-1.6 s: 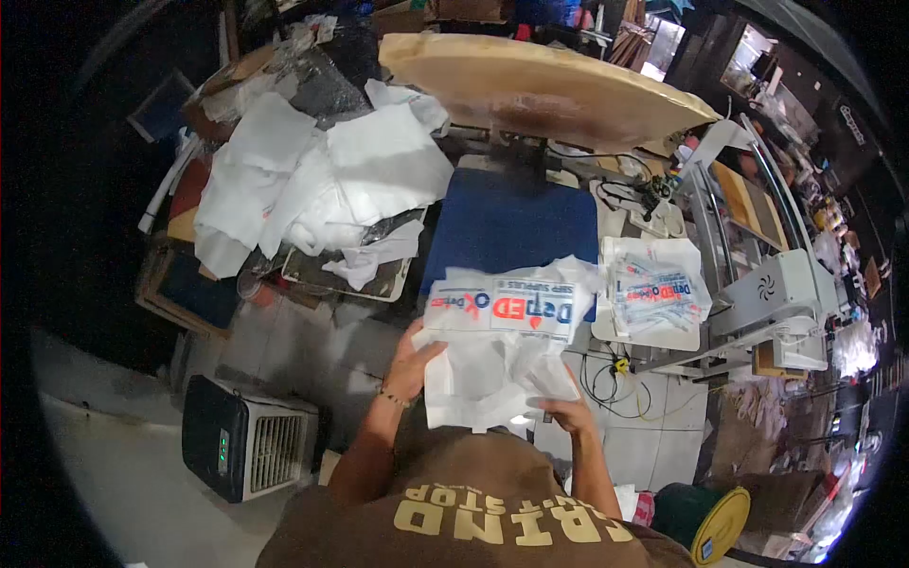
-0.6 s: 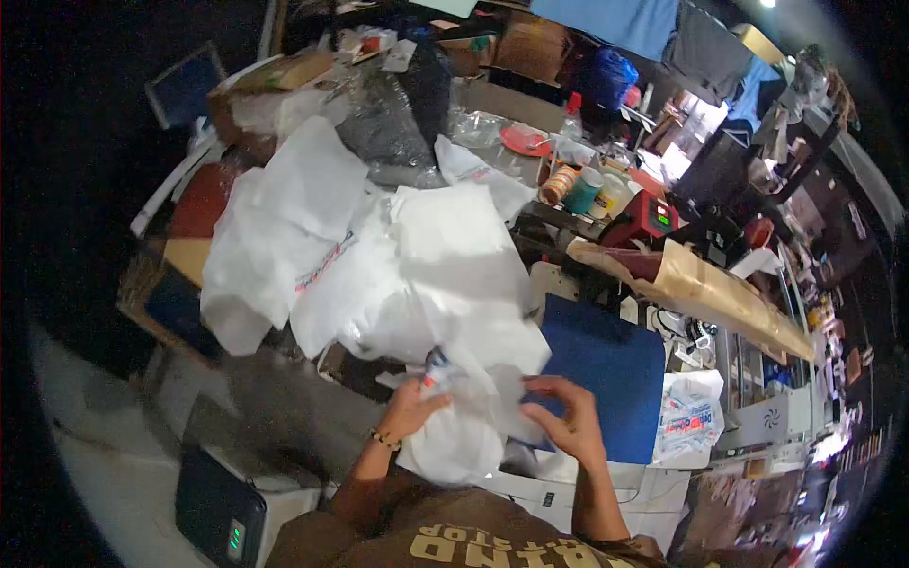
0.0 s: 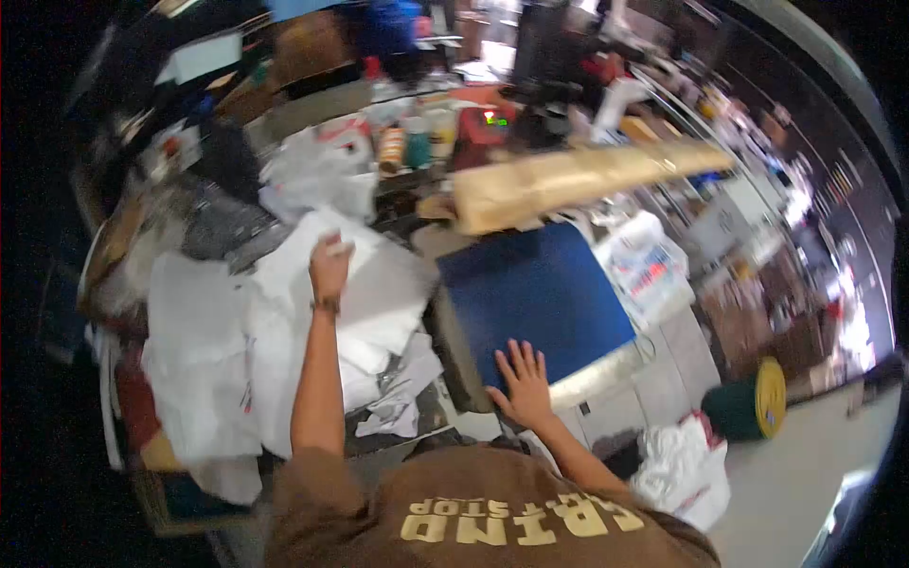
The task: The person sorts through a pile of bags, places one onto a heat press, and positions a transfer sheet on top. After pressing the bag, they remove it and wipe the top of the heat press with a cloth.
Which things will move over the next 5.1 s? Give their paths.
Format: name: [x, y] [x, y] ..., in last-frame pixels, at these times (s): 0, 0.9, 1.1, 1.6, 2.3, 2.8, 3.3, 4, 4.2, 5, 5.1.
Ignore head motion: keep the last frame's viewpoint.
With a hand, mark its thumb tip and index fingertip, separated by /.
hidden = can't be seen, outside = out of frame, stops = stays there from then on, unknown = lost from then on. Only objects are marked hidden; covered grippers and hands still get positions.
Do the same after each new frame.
white printed tote bag: [320, 170] [320, 170] [320, 170] [320, 170] [320, 170] [302, 178] [305, 180] [298, 180] [294, 131] [278, 146] [277, 140]
white printed tote bag: hidden hidden hidden hidden hidden hidden hidden hidden [290, 173] [318, 157] [318, 157]
left hand: [348, 241]/[335, 233] [510, 330]/[501, 303] [514, 328]/[499, 305] [512, 332]/[497, 313] [349, 198]/[342, 178] [343, 193]/[333, 185] [345, 201]/[335, 193] [332, 167]/[330, 168] [282, 137]/[280, 140] [250, 142]/[256, 135] [242, 130]/[248, 121]
right hand: [492, 384]/[504, 349] [552, 407]/[543, 382] [567, 397]/[559, 373] [544, 376]/[553, 361] [490, 362]/[500, 339] stops

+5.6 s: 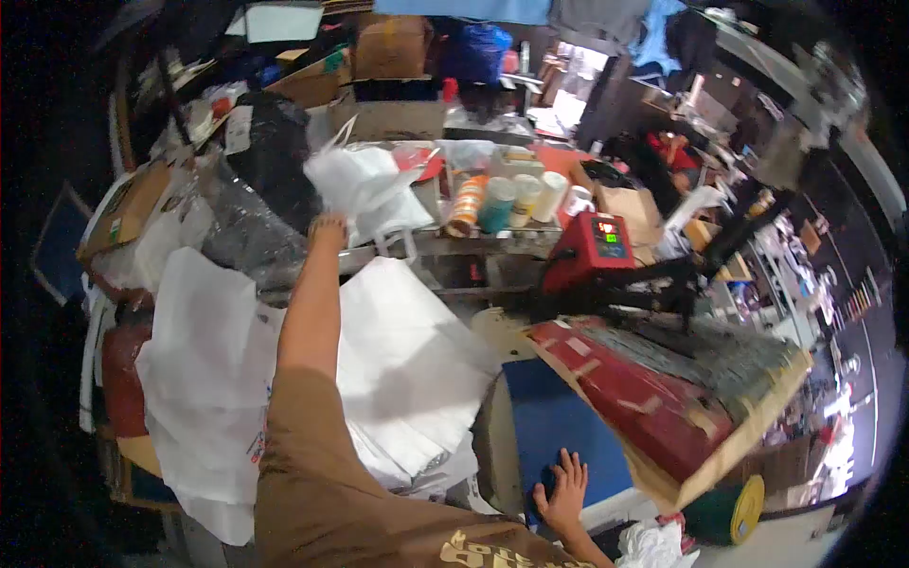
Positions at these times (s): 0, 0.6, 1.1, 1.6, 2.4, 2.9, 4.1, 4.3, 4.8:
white printed tote bag: [355, 179] [376, 182] stops
pale lilac wiping cloth: [449, 471] [449, 471] [449, 471] [449, 471] [571, 500] [593, 488] [569, 492] stops
black power plug with cord: hidden hidden hidden hidden hidden hidden [667, 328] [672, 327] [660, 309]
left hand: [341, 210]/[338, 207] [563, 431]/[564, 406] [575, 465]/[563, 441] [579, 500]/[565, 485] [630, 522]/[633, 508] [615, 488]/[612, 476] [616, 450]/[613, 442] stops
right hand: [540, 482]/[554, 465] [545, 488]/[559, 467] [605, 492]/[611, 479] [636, 469]/[652, 444] [648, 501]/[623, 498] [649, 483]/[641, 477] [668, 324]/[669, 323] [672, 323]/[671, 321] [663, 310]/[661, 306]

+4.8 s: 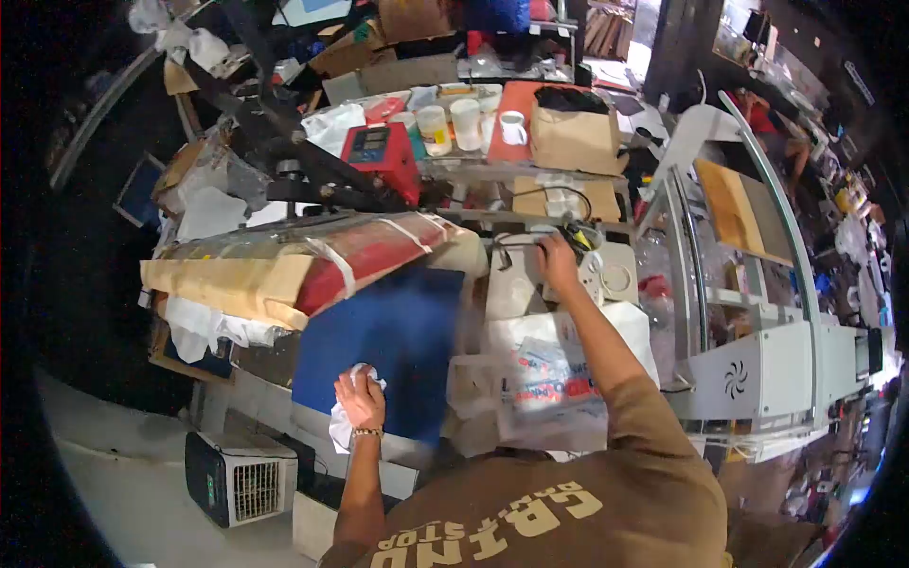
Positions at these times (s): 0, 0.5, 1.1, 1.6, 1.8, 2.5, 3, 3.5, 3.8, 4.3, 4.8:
pale lilac wiping cloth: [351, 408] [351, 409] [414, 396] [66, 209] [143, 118] [499, 249] [558, 277] [570, 287] [586, 284] [587, 294] [578, 285]
black power plug with cord: [537, 244] [538, 273] hidden hidden hidden [522, 274] [556, 242] [573, 278] [574, 277] [574, 274] [565, 273]
left hand: [369, 376]/[368, 365] [367, 377]/[366, 365] [403, 395]/[402, 371] [268, 339]/[272, 327] [283, 346]/[287, 336] [342, 375]/[337, 364] stops
right hand: [541, 246]/[540, 240] [540, 268]/[540, 262] [419, 378]/[421, 369] [212, 38]/outside outside [532, 270]/[534, 264] [561, 259]/[560, 244] [584, 288]/[579, 271] [584, 287]/[582, 275] [575, 277]/[578, 269] [580, 279]/[574, 266]

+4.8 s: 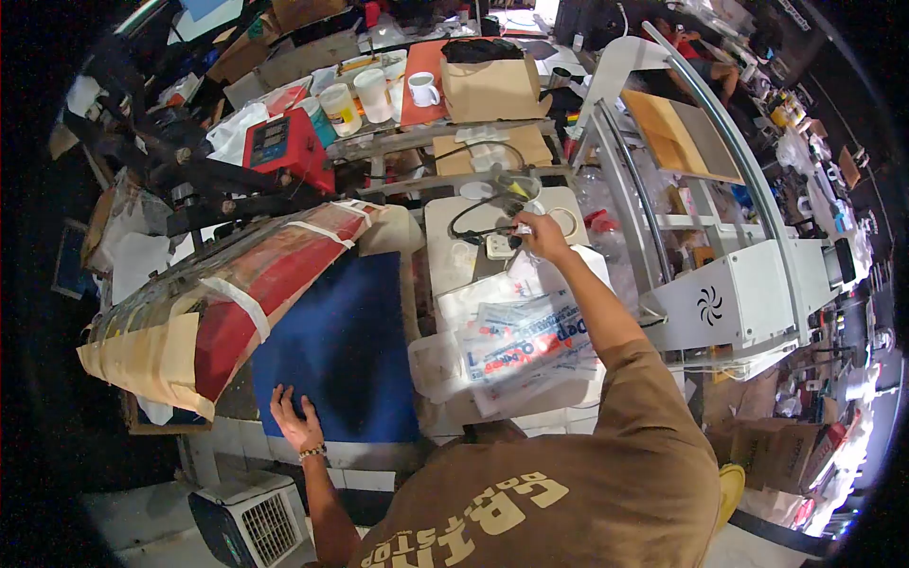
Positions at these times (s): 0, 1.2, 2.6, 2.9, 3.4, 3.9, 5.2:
pale lilac wiping cloth: [523, 239] [520, 240] [365, 171] [349, 177] stops
right hand: [524, 232]/[515, 220] [521, 235]/[510, 221] [327, 157]/[283, 142] [303, 163]/[259, 154] [297, 165]/[257, 153] [296, 164]/[257, 150] [322, 170]/[262, 149]

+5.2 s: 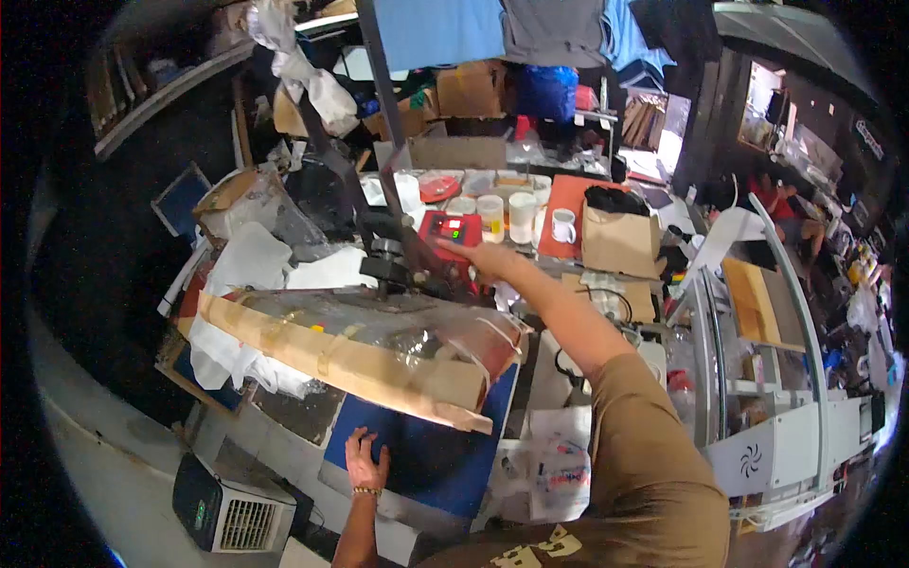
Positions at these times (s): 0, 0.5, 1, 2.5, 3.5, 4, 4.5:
pale lilac wiping cloth: [506, 294] [619, 404] [628, 365] hidden [326, 378] [256, 353] [209, 306]
black power plug with cord: [607, 380] [607, 380] [612, 385] [588, 363] [539, 401] stops
left hand: [384, 446]/[375, 434] [384, 444]/[375, 432] [380, 447]/[372, 435] [383, 444]/[374, 432] [325, 385]/[313, 369] [263, 358]/[251, 349] [208, 306]/[204, 300]
right hand: [484, 275]/[442, 236] [609, 381]/[617, 367] [606, 385]/[616, 377] [579, 369]/[596, 361] [436, 472]/[420, 456] [471, 490]/[473, 482] [426, 476]/[432, 470]

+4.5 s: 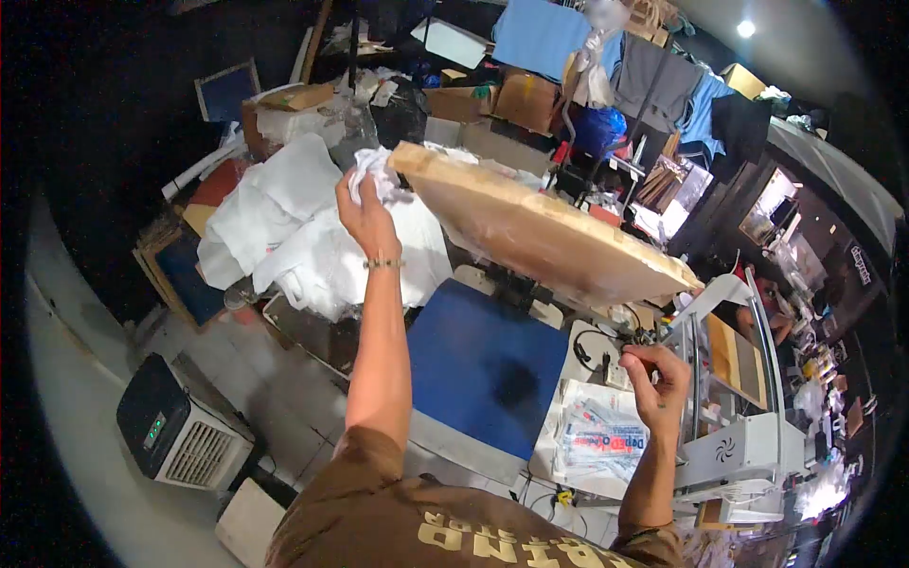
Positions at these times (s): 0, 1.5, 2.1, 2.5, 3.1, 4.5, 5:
pale lilac wiping cloth: [374, 170] [512, 241] [481, 250] [486, 252] [529, 247] [458, 260] [453, 241]
left hand: [376, 170]/[366, 162] [511, 248]/[504, 230] [490, 256]/[480, 246] [497, 257]/[487, 249] [526, 258]/[523, 246] [466, 247]/[460, 243] [461, 244]/[454, 239]
right hand: [626, 353]/[629, 349] [544, 201]/[551, 198] [548, 194]/[559, 185] [559, 189]/[563, 181] [570, 197]/[566, 190] [572, 205]/[572, 198] [566, 205]/[570, 198]

